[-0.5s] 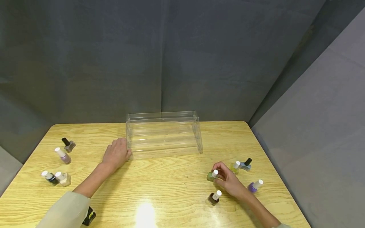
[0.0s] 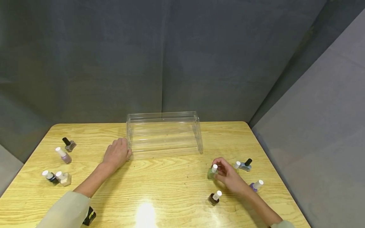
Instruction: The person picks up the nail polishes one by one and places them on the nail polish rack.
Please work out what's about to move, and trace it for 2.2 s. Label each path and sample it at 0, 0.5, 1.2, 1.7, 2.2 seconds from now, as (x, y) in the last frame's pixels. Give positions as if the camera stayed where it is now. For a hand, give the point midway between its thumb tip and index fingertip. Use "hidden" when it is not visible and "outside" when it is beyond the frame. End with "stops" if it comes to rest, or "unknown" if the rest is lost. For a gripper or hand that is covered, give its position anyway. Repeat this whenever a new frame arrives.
green nail polish bottle with white cap: (212, 172) (208, 161) (197, 149) (187, 139) (179, 133)
right hand: (217, 168) (213, 158) (202, 146) (194, 136) (186, 130)

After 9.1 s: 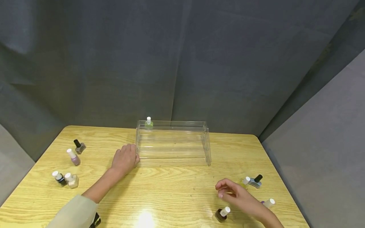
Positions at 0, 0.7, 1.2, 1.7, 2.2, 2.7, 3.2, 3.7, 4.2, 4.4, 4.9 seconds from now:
dark brown nail polish bottle with white cap: (222, 214) (222, 214) (221, 215) (221, 216) (220, 211) (221, 190) (214, 166) (205, 148) (195, 138) (192, 134) hidden
right hand: (222, 187) (226, 200) (225, 205) (224, 211) (224, 206) (225, 185) (219, 161) (210, 144) (200, 134) (197, 130) unknown

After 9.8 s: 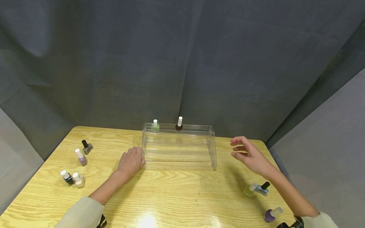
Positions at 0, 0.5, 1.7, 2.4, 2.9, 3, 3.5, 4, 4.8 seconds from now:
yellow nail polish bottle with white cap: (250, 190) (250, 190) (250, 190) (250, 190) (249, 189) (248, 189) (241, 189) (238, 190) (238, 189)
right hand: (235, 147) (244, 163) (254, 179) (254, 181) (251, 185) (250, 184) (243, 184) (240, 186) (242, 183)

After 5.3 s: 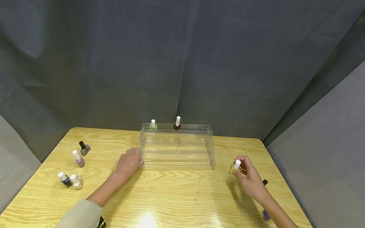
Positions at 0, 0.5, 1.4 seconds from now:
yellow nail polish bottle with white cap: (235, 167) (228, 150) hidden
right hand: (238, 164) (232, 147) unknown

